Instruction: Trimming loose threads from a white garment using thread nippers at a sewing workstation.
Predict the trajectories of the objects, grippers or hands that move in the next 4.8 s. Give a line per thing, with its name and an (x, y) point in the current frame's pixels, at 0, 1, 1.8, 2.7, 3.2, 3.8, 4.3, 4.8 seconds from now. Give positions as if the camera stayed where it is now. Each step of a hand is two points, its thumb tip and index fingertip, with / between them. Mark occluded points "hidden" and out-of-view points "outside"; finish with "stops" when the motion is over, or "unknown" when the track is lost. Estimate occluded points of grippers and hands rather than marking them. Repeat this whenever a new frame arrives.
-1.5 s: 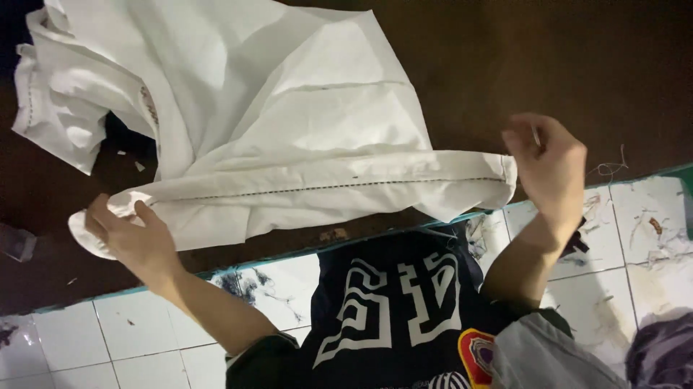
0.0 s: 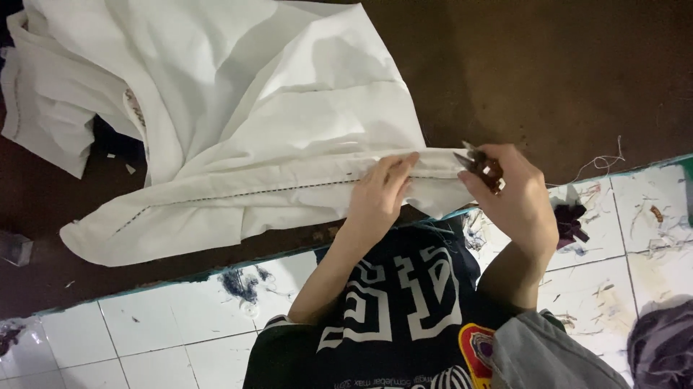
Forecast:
white garment with embroidered trim: (238, 121) (238, 121) (232, 121) (234, 121) (230, 123) (230, 121) (224, 124) (224, 127)
thread nippers: (480, 164) (436, 180) (419, 181) (423, 178) (425, 176) (426, 173) (404, 174) (374, 180)
left hand: (409, 177)/(415, 159) (402, 170)/(402, 171) (393, 169)/(394, 173) (391, 170)/(389, 170) (365, 171)/(365, 178) (356, 161)/(349, 161) (330, 164)/(337, 160) (320, 175)/(323, 182)
right hand: (464, 177)/(482, 154) (433, 189)/(438, 186) (417, 187)/(424, 185) (417, 187)/(433, 180) (417, 182)/(429, 181) (412, 184)/(426, 174) (392, 186)/(405, 174) (367, 193)/(374, 177)

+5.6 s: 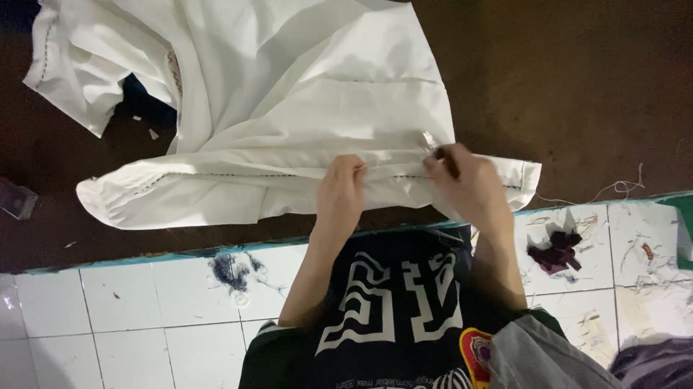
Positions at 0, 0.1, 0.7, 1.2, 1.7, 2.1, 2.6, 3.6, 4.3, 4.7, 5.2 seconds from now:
white garment with embroidered trim: (265, 108) (266, 109) (269, 113) (267, 113) (266, 115) (266, 113) (266, 113) (281, 120) (297, 116) stops
thread nippers: (442, 156) (452, 154) (446, 159) (429, 166) (423, 172) (412, 183) (402, 188) (433, 162) (400, 174) (402, 173) (423, 148)
left hand: (360, 166)/(361, 171) (376, 167)/(374, 172) (382, 171)/(377, 174) (382, 170)/(381, 170) (388, 170)/(382, 170) (374, 163)/(373, 168) (363, 165)/(362, 174) (348, 166)/(351, 171) (362, 163)/(368, 170) (361, 164)/(367, 169) (296, 174)/(300, 176)
right hand: (430, 165)/(435, 163) (442, 160)/(446, 155) (436, 163)/(444, 161) (416, 175)/(425, 166) (411, 184)/(425, 171) (404, 195)/(419, 185) (393, 196)/(406, 191) (422, 168)/(432, 165) (394, 186)/(410, 180) (395, 179)/(411, 181) (414, 157)/(421, 132)

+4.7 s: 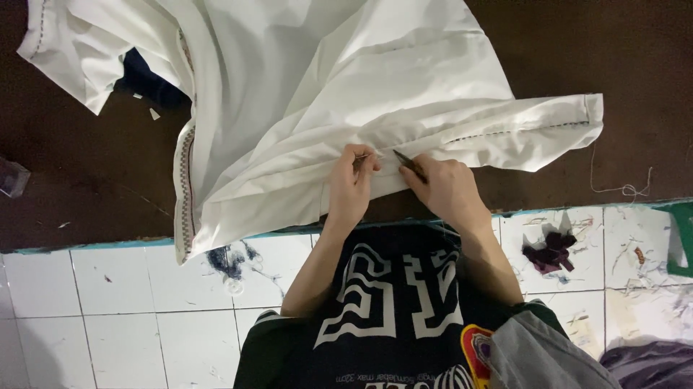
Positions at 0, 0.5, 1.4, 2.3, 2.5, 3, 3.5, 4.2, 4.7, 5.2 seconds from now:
white garment with embroidered trim: (305, 103) (309, 103) (308, 104) (315, 95) (317, 92) (314, 95) (325, 98) stops
thread nippers: (410, 165) (434, 140) (434, 140) (554, 120) (495, 147) (453, 131) (473, 122) (453, 141) (448, 136) (408, 164)
left hand: (370, 154)/(376, 159) (303, 161)/(308, 163) (241, 203)/(237, 182) (304, 185)/(305, 178) (279, 189)/(276, 181) (246, 169)/(239, 162) (278, 153)/(262, 147) (370, 173)/(367, 169) (358, 168)/(357, 172) (363, 171)/(360, 170)
right hand: (403, 172)/(418, 174) (424, 150)/(432, 124) (431, 149)/(432, 130) (541, 124)/(545, 113) (474, 137)/(478, 128) (438, 128)/(440, 122) (458, 126)/(470, 129) (442, 146)/(438, 134) (439, 142)/(441, 127) (400, 174)/(404, 157)

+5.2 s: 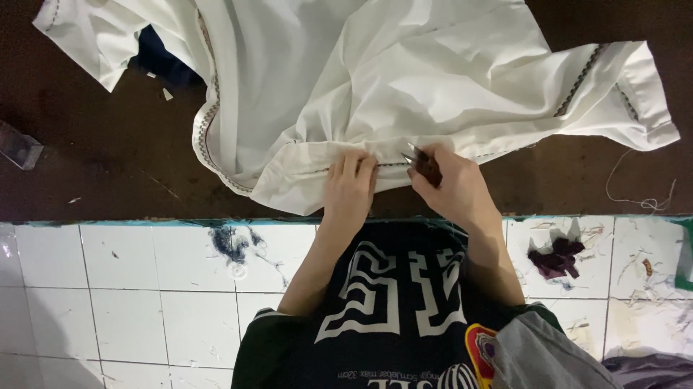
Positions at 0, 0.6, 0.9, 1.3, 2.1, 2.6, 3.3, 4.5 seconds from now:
white garment with embroidered trim: (343, 93) (344, 94) (345, 93) (344, 93) (343, 94) (347, 91) (357, 88) (344, 87)
thread nippers: (423, 163) (413, 168) (407, 174) (393, 173) (390, 176) (519, 148) (470, 153) (468, 150)
left hand: (376, 166)/(374, 166) (377, 169)/(375, 169) (371, 165)/(371, 165) (371, 162)/(369, 168) (366, 161)/(365, 165) (484, 245)/(485, 241) (400, 154)/(396, 130) (423, 161)/(428, 157)
right hand: (415, 173)/(420, 155) (402, 179)/(415, 164) (398, 186)/(410, 169) (390, 187)/(397, 173) (388, 188)/(394, 175) (498, 154)/(515, 139) (459, 156)/(466, 142) (455, 147)/(457, 137)

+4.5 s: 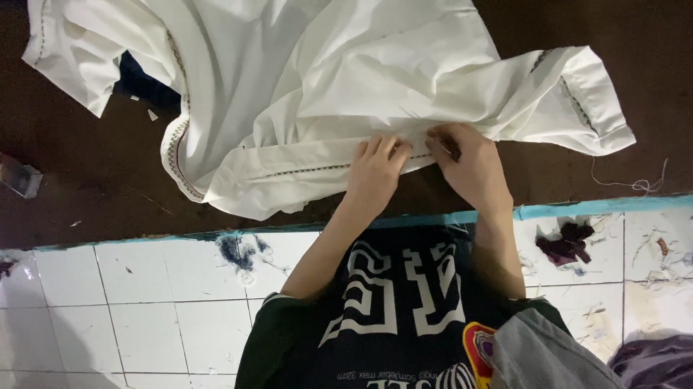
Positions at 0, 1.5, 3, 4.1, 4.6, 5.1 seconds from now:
white garment with embroidered trim: (312, 92) (311, 92) (298, 101) stops
thread nippers: (444, 144) (441, 141) (399, 170) (416, 158) (405, 169) (447, 161)
left hand: (404, 157)/(408, 153) (400, 152)/(400, 153) (360, 146)/(362, 155) (372, 154)/(370, 161) (368, 155)/(366, 161) (407, 180)/(402, 181)
right hand: (430, 142)/(433, 131) (425, 139)/(433, 133) (393, 178)/(403, 173) (407, 168)/(422, 155) (398, 182)/(412, 167) (431, 170)/(448, 169)

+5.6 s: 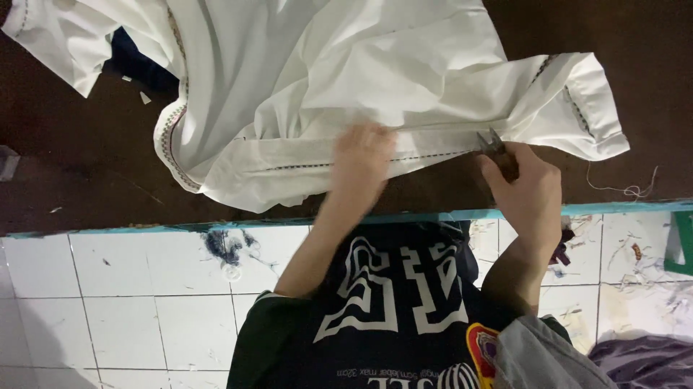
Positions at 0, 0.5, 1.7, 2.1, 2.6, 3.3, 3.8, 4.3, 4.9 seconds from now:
white garment with embroidered trim: (305, 90) (307, 86) (318, 79) (320, 73) (314, 73) (265, 86) (279, 92) (258, 84) (260, 84)
thread nippers: (497, 152) (526, 155) (573, 171) (630, 172) (606, 162) (539, 158) (505, 209) (512, 187) (453, 180)
left hand: (383, 150)/(393, 135) (338, 125)/(342, 124) (346, 167)/(345, 152) (305, 149)/(295, 130) (186, 126)/(177, 124) (226, 148)/(208, 96) (443, 191)/(456, 155) (411, 125)/(411, 80) (414, 127)/(411, 81)
right hand: (485, 161)/(496, 154) (510, 161)/(522, 156) (556, 171)/(568, 157) (622, 163)/(624, 160) (586, 163)/(599, 160) (515, 150)/(513, 146) (489, 206)/(489, 200) (501, 185)/(506, 167) (452, 181)/(457, 179)

